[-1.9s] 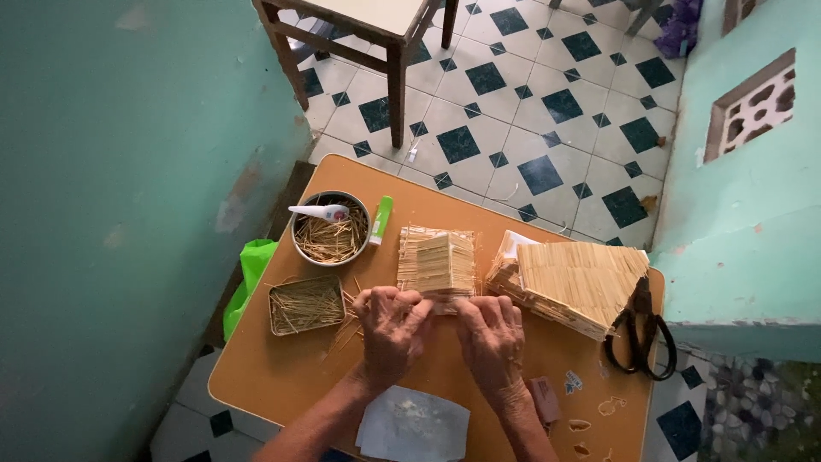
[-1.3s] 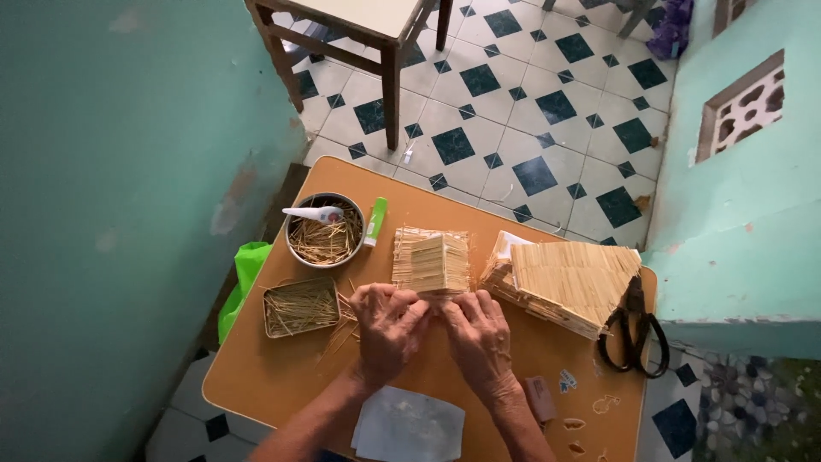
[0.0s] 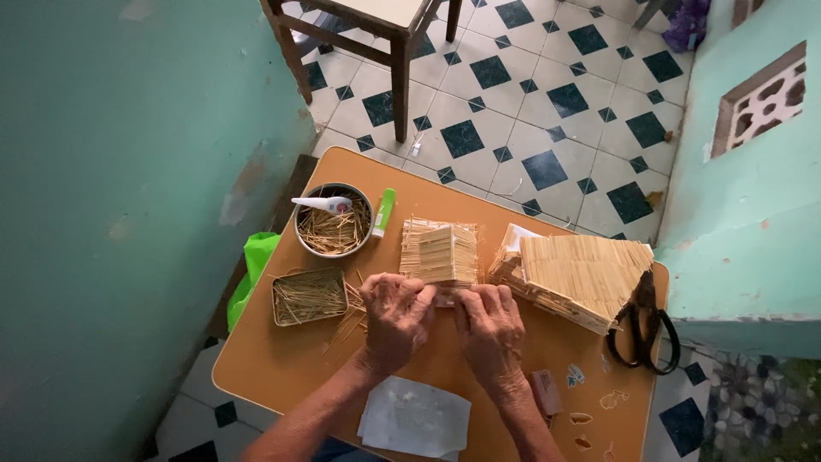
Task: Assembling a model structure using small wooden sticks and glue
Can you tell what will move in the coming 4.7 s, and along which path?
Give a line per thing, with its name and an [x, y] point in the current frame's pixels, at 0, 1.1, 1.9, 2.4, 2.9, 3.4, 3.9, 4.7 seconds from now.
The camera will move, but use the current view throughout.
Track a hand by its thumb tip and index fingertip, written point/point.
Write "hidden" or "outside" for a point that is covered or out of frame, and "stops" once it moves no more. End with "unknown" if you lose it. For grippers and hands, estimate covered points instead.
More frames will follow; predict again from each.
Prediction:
thin wooden stick: [445, 287] [442, 284] [442, 285] [445, 293] [463, 302] [446, 311] [454, 315] hidden
left hand: [430, 292]/[434, 290] [425, 295]/[431, 287] [419, 295]/[431, 287] [413, 297]/[432, 290] [304, 295]/[317, 284] [358, 298]/[355, 271] [464, 283]/[470, 216] [462, 268]/[470, 204]
right hand: [456, 296]/[459, 297] [459, 290]/[451, 293] [460, 290]/[453, 295] [455, 296]/[456, 297] [467, 309]/[465, 308] [455, 315]/[451, 317] [463, 317]/[460, 323] [452, 307]/[452, 303]

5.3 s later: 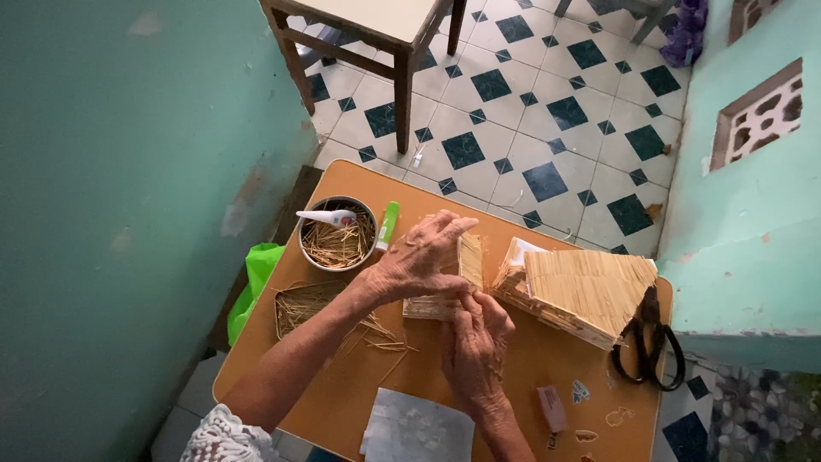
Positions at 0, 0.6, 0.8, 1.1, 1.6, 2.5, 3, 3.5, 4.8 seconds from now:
small stick house model with gabled roof: [462, 263] [467, 258] [466, 249] [465, 246] [464, 247] [461, 266] [462, 268] [462, 269] [452, 268]
left hand: [473, 287]/[476, 221] [471, 280]/[478, 216] [471, 270]/[477, 207] [468, 269]/[478, 200] [466, 270]/[477, 201] [469, 288]/[474, 226] [472, 298]/[476, 234] [474, 297]/[476, 227] [456, 294]/[454, 267]
right hand: [450, 320]/[450, 302] [480, 325]/[472, 316] [460, 312]/[465, 301] [463, 296]/[457, 287] [460, 286]/[455, 289] [486, 310]/[482, 300] [487, 313]/[485, 302] [488, 313]/[484, 302] [505, 345]/[498, 334]

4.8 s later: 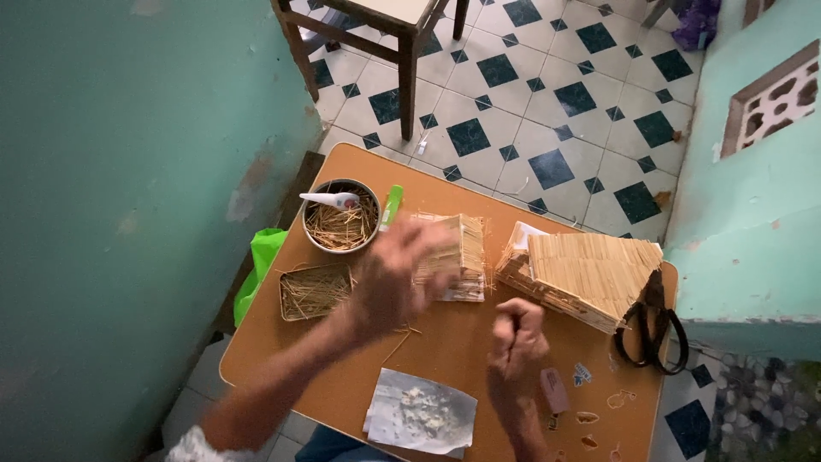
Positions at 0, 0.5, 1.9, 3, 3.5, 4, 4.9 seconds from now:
thin wooden stick: hidden [439, 331] [472, 289] [479, 286] [476, 285] [477, 283] [485, 287]
left hand: [456, 271]/[455, 243] [434, 327]/[432, 329] [451, 288]/[466, 288] [452, 293]/[459, 285] [456, 293]/[458, 290] [457, 288]/[463, 288] [465, 286]/[470, 286]
right hand: [506, 324]/[499, 313] [441, 337]/[447, 329] [507, 302]/[509, 296] [494, 299]/[499, 283] [486, 297]/[492, 284] [486, 297]/[493, 281] [488, 303]/[501, 282]

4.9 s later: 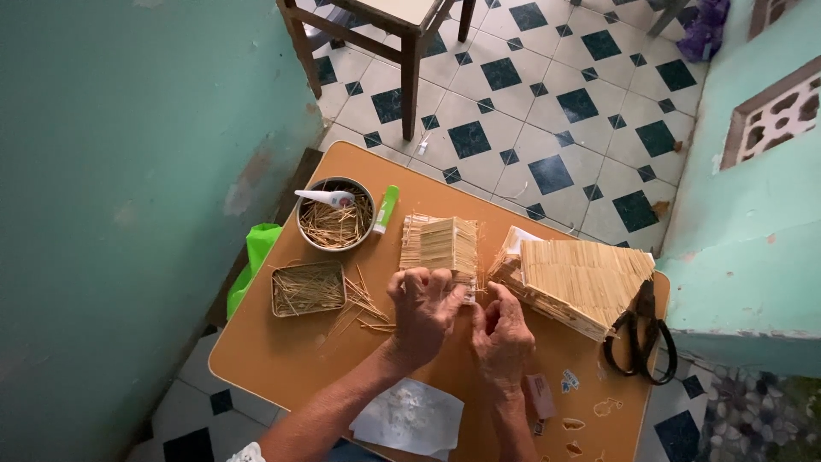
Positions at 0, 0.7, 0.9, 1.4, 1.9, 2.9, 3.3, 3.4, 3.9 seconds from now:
thin wooden stick: [476, 290] [464, 286] [461, 285] [452, 285] stops
left hand: [456, 289]/[461, 288] [453, 286]/[458, 286] [442, 289]/[448, 288] [428, 285]/[431, 287] [422, 289]/[432, 286] [442, 287]/[436, 286] [439, 284]/[434, 285] [436, 286]/[434, 286] [431, 286]/[434, 285]
right hand: [478, 305]/[492, 285] [473, 290]/[472, 285] [471, 288]/[472, 288] stops

